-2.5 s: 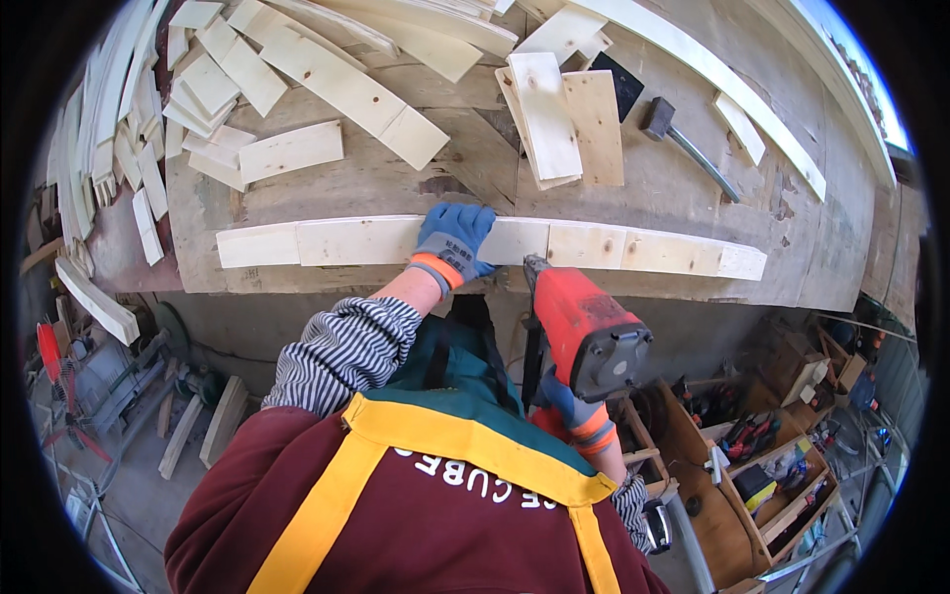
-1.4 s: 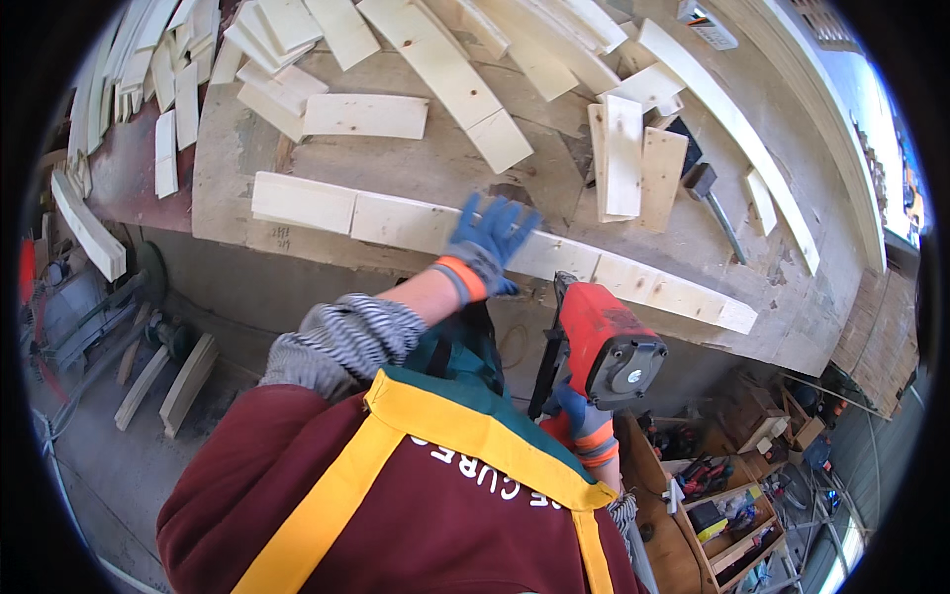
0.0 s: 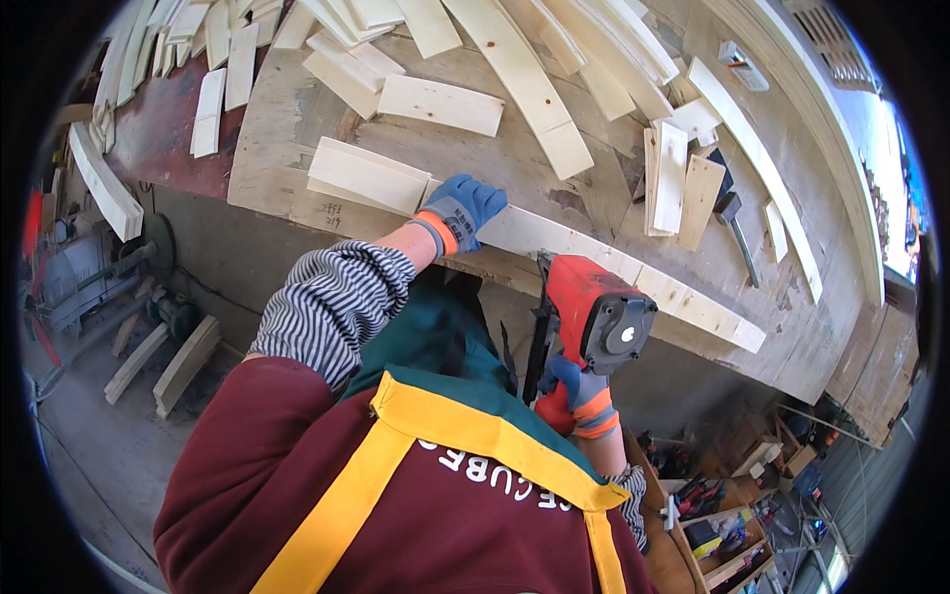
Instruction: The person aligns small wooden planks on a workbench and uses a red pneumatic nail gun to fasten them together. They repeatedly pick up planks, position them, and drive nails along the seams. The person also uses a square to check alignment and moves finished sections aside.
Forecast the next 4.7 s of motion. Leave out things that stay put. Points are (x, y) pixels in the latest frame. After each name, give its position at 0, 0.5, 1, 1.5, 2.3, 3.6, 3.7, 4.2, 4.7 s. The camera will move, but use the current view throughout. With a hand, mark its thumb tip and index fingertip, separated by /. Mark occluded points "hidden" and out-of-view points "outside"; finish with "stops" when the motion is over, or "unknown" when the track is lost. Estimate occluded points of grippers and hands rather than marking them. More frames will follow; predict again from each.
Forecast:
red pneumatic nail gun: (589, 315) (555, 293) (533, 308) (518, 304) (482, 287) (489, 271) (483, 260) (478, 251) (438, 250)
short pale wooden plank: (370, 177) (370, 177) (365, 182) (368, 184) (372, 189) (381, 191) (385, 193) (376, 196) (387, 192)
left hand: (474, 241)/(498, 197) (487, 249)/(514, 192) (405, 228)/(421, 166) (415, 231)/(430, 171) (427, 234)/(436, 180) (411, 229)/(428, 167) (385, 222)/(402, 159) (372, 214)/(388, 172) (376, 211)/(392, 172)
right hand: (550, 361)/(550, 350) (514, 344)/(515, 337) (496, 357)/(495, 363) (482, 355)/(478, 359) (450, 350)/(447, 330) (454, 335)/(452, 334) (447, 324)/(444, 319) (450, 312)/(449, 316) (416, 316)/(422, 323)

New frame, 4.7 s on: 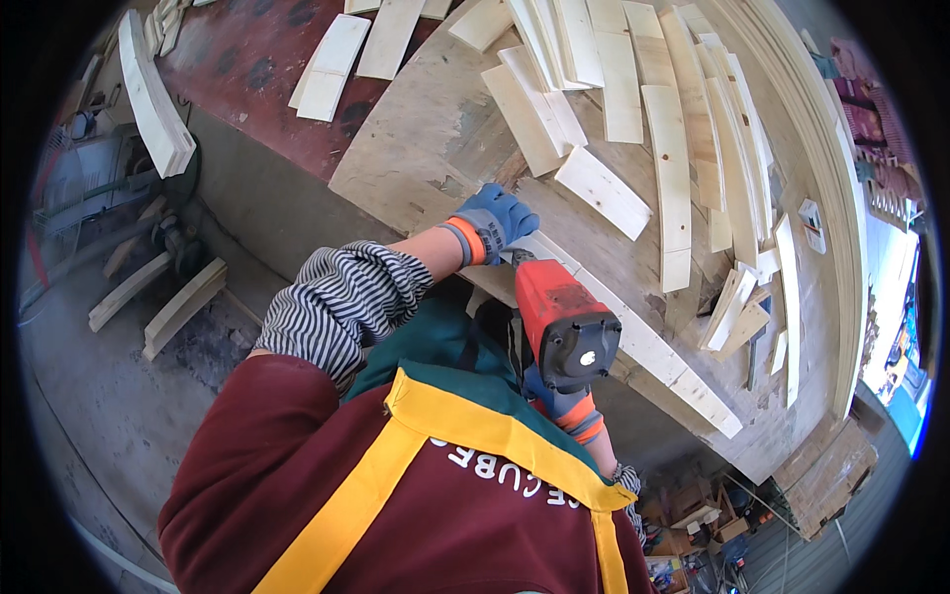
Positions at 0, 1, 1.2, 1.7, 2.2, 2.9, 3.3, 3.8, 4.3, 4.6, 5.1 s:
red pneumatic nail gun: (561, 324) (557, 296) (548, 295) (598, 424) (558, 442) (516, 458) (545, 444) (599, 428) (607, 420) (602, 417) (577, 414)
medium knotty wooden plank: (671, 186) (671, 186) (671, 186) (671, 186) (671, 186) (633, 184) (617, 243) (562, 273) (567, 273) (577, 281) (560, 271)
short pale wooden plank: (520, 245) (506, 230) (504, 224) (518, 242) (518, 242) (518, 242) (518, 242) hidden hidden hidden hidden
left hand: (497, 255)/(525, 223) (480, 219)/(474, 184) (478, 216)/(470, 180) (493, 159)/(499, 120) (596, 171)/(626, 148) (620, 160)/(645, 164) (581, 215)/(629, 207) (549, 299)/(574, 241) (553, 295)/(573, 242) (557, 301)/(578, 250) (558, 246)/(571, 198)
right hand: (529, 377)/(529, 382) (521, 348)/(522, 349) (519, 347)/(520, 329) (558, 445)/(565, 434) (524, 466)/(532, 463) (507, 466)/(514, 461) (525, 470)/(531, 465) (584, 452)/(591, 445) (598, 442)/(606, 436) (591, 448)/(600, 441) (567, 447)/(578, 441)

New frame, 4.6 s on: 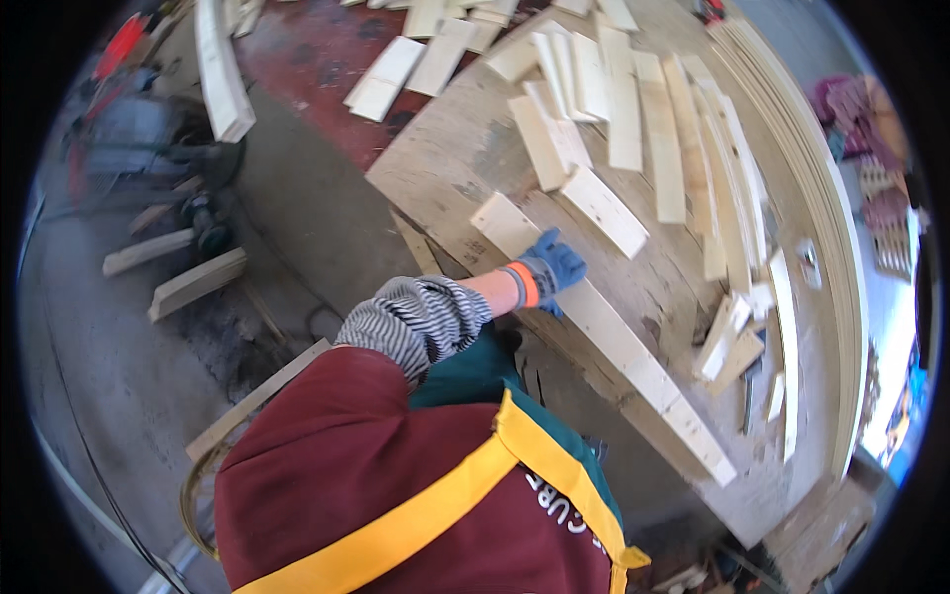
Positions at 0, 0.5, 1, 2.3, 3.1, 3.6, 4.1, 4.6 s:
red pneumatic nail gun: (594, 448) (569, 443) (528, 455) (517, 451) (541, 460) (597, 492) (581, 482) (588, 487)
medium knotty wooden plank: (574, 297) (556, 290) stops
medium wooden plank with pinkish band: (620, 101) (620, 101) (620, 101) (618, 96) (753, 218) (711, 410) (681, 383) (680, 405)
left hand: (554, 314)/(577, 267) (557, 257)/(571, 213) (538, 99)/(573, 91) (618, 149)/(627, 156) (754, 143)/(790, 79) (669, 376)/(696, 324) (619, 365)/(640, 336) (622, 371)/(662, 349)
right hand: (580, 479)/(591, 474) (556, 475)/(567, 472) (525, 473)/(538, 470) (487, 485)/(500, 485) (502, 469)/(500, 470) (562, 503)/(564, 499) (550, 495)/(552, 490) (556, 499)/(560, 494)

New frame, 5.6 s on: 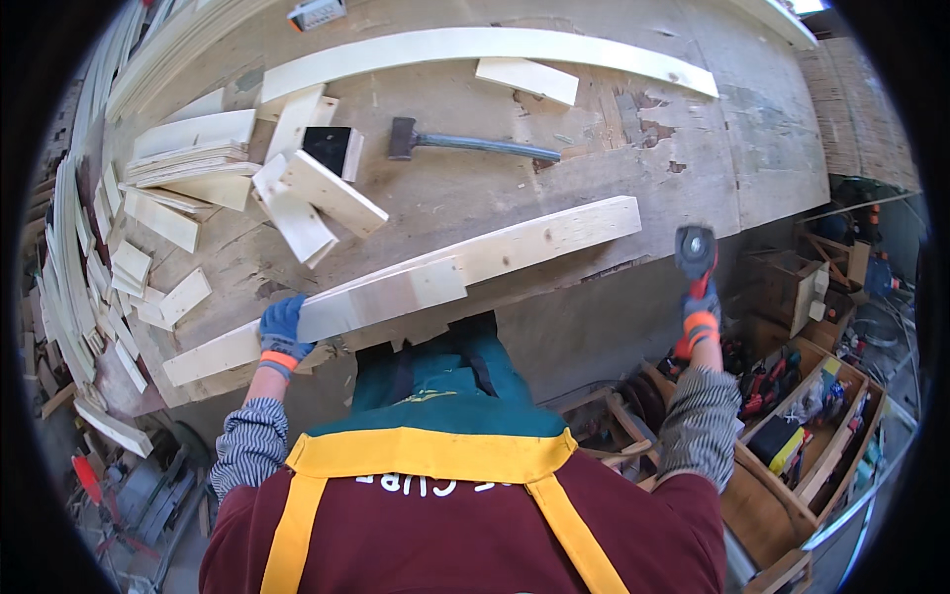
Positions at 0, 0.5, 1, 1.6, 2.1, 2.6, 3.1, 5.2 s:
red pneumatic nail gun: (695, 264) (679, 166) (679, 177) (679, 177) (679, 177) (679, 177) (679, 177) (712, 218)
medium wooden plank with pinkish band: (374, 300) (416, 309) (526, 247) (528, 251) (530, 253) (533, 242) (521, 236) (522, 242)
left hand: (312, 331)/(300, 297) (361, 333)/(342, 293) (478, 283)/(469, 239) (482, 282)/(474, 237) (484, 281)/(477, 236) (486, 279)/(475, 233) (577, 246)/(568, 197) (592, 242)/(582, 207)
right hand: (684, 290)/(698, 272) (668, 200)/(694, 183) (621, 226)/(632, 213) (620, 232)/(628, 221) (622, 231)/(626, 221) (618, 223)/(624, 211) (601, 224)/(611, 211) (700, 262)/(699, 257)

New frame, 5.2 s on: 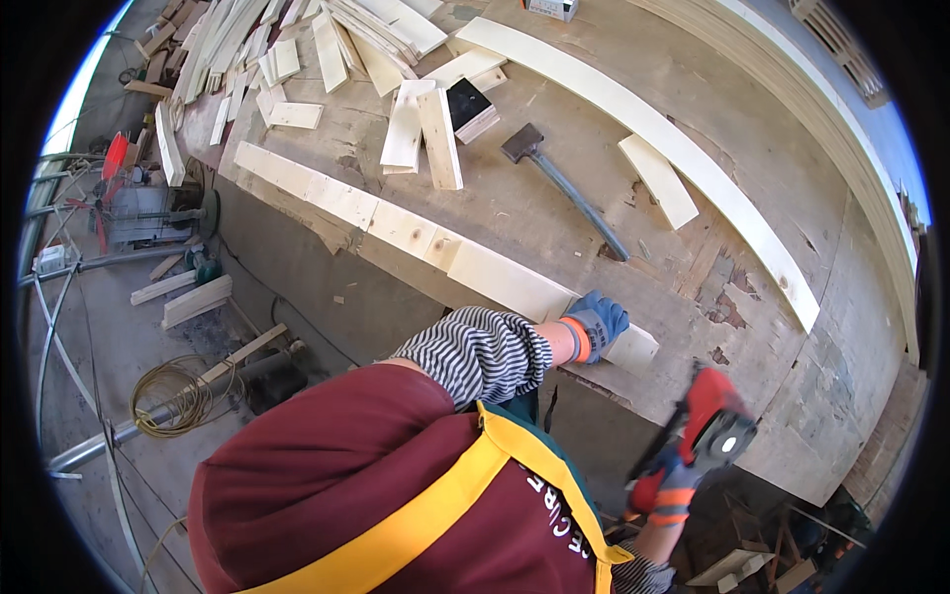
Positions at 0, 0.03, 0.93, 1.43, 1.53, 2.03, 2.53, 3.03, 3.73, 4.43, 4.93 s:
red pneumatic nail gun: (704, 425) (716, 419) (724, 357) stops
black-faced square block: (469, 107) (469, 107) (461, 105) (482, 202) (486, 210) (510, 231) stops
short white wooden plank: (405, 123) (405, 123) (368, 92) stops
short tan plank with small knots: (439, 138) (439, 138) (383, 120) (365, 127) stops
left hand: (597, 352)/(616, 319) (599, 354)/(620, 315) (382, 146)/(363, 102) (443, 217)/(442, 177) (467, 225)/(468, 187) (494, 229)/(495, 200) (477, 225)/(484, 207) (481, 218)/(487, 203) (491, 216)/(494, 204) (490, 205)/(494, 193) (484, 222)/(486, 212)
right hand: (661, 449)/(665, 445) (678, 439)/(686, 433) (472, 142)/(495, 91) (496, 240)/(496, 189) (501, 234)/(512, 190) (542, 238)/(563, 226) (554, 242)/(578, 220) (560, 252)/(581, 225) (562, 262)/(578, 241) (568, 255)/(580, 238) (558, 262)/(572, 242)

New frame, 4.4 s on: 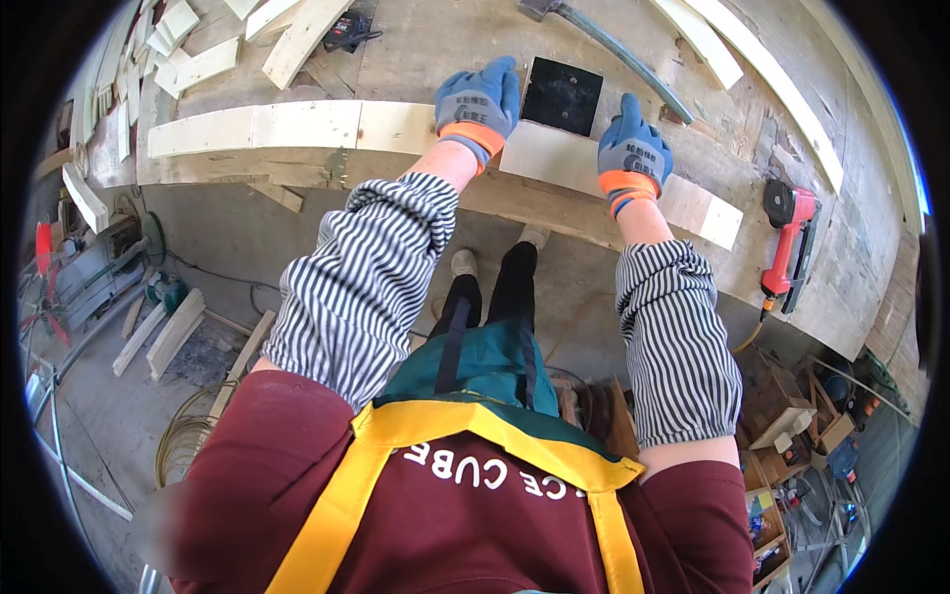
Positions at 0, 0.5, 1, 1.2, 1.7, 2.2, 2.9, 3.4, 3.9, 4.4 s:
medium wooden plank with pinkish band: (623, 181) (627, 186) (635, 187) (633, 191) (665, 19) outside stops
long curved wooden plank: (764, 62) (764, 62) (764, 62) (764, 62) (764, 62) outside (602, 59) (532, 158) (489, 146) (451, 133)
left hand: (512, 78)/(508, 66) (507, 103)/(503, 90) (493, 104)/(490, 88) (490, 99)/(488, 83) (496, 105)/(487, 82) (505, 119)/(493, 96) (495, 111)/(494, 82) (360, 195)/(342, 176) (345, 146)/(318, 114) (288, 124)/(252, 119)
right hand: (619, 125)/(627, 104) (607, 135)/(615, 110) (594, 192)/(613, 136) (622, 221)/(627, 157) (635, 41)/outside (713, 46)/(713, 6) (698, 186)/(718, 112) (602, 213)/(604, 152) (625, 221)/(625, 163) (615, 214)/(613, 161)

